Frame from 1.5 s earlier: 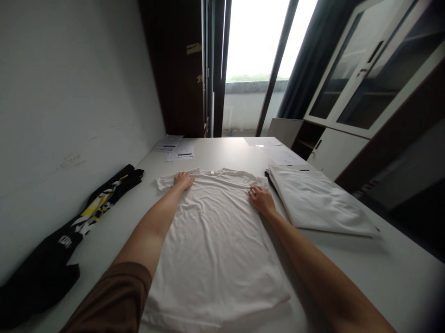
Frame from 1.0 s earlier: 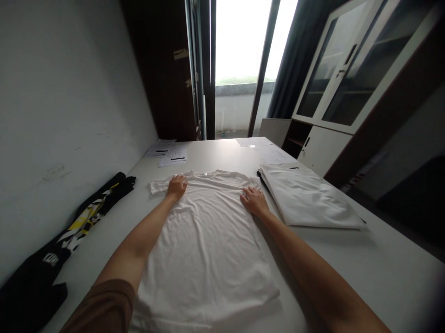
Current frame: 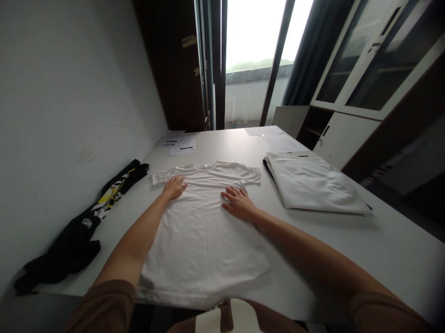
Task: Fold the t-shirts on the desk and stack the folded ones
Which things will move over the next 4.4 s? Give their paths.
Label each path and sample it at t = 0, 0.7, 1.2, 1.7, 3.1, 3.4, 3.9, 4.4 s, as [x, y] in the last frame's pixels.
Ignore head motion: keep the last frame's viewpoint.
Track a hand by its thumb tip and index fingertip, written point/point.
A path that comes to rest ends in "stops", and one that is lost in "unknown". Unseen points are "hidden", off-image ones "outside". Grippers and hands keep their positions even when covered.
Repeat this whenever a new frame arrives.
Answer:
left hand: [186, 184]/[184, 177] [218, 209]/[221, 198] [264, 283]/[275, 257] [254, 255]/[251, 253] [266, 315]/[272, 296] [265, 285]/[275, 286] [264, 288]/[277, 268] [261, 275]/[268, 277]
right hand: [222, 204]/[220, 193] [229, 182]/[230, 179] [243, 176]/[242, 170] [249, 171]/[248, 171] [254, 175]/[254, 174] [253, 175]/[254, 174] [253, 174]/[255, 167] [260, 169]/[255, 167]

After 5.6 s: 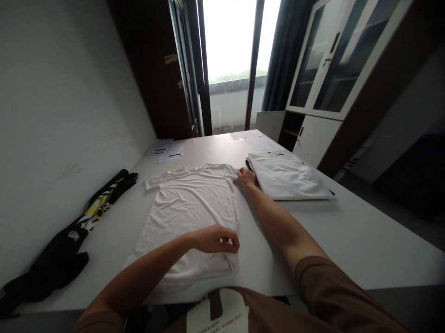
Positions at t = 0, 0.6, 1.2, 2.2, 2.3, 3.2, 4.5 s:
left hand: [237, 253]/[237, 254] [231, 261]/[237, 260] [236, 268]/[245, 265] [223, 263]/[229, 263] [225, 262]/[229, 264] [226, 235]/[223, 235] [219, 286]/[211, 295]

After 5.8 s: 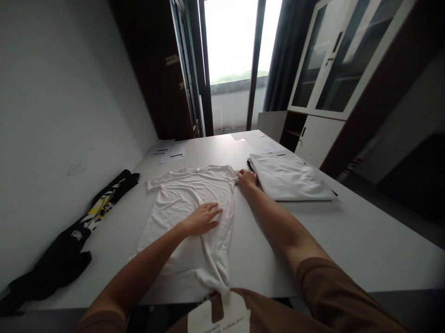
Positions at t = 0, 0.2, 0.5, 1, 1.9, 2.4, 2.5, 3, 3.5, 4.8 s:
left hand: [217, 223]/[223, 212] [217, 223]/[223, 211] [217, 223]/[223, 211] [219, 217]/[222, 205] [209, 204]/[210, 197] [199, 201]/[200, 194] stops

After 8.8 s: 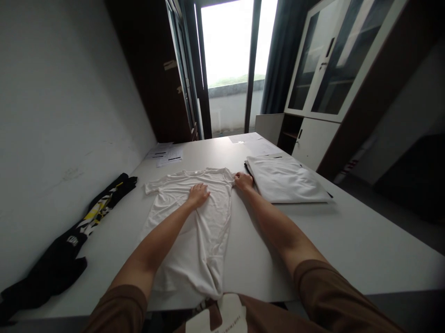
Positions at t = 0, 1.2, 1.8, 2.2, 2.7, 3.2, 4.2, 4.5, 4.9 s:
white t-shirt: [191, 221] [195, 211] [194, 210] [194, 211] [192, 210] [189, 209] [180, 211] stops
right hand: [237, 177]/[237, 178] [233, 176]/[233, 175] [235, 172]/[239, 170] [237, 167]/[239, 167] [234, 168]/[236, 166] [224, 160]/[225, 159] [182, 168]/[182, 167] [195, 171]/[193, 172] [198, 175]/[199, 172]

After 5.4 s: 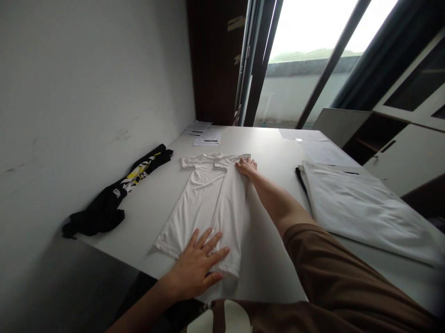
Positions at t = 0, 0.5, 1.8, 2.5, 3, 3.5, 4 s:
left hand: [221, 277]/[231, 250] [208, 247]/[220, 243] [213, 259]/[221, 253] [212, 257]/[220, 251] [212, 257]/[219, 250] [211, 262]/[219, 254] [207, 256]/[215, 251]
right hand: [236, 163]/[241, 161] [229, 163]/[228, 160] [220, 161]/[220, 160] [220, 162]/[220, 161] [222, 160]/[221, 159] [237, 161]/[237, 159] [234, 163]/[235, 157]

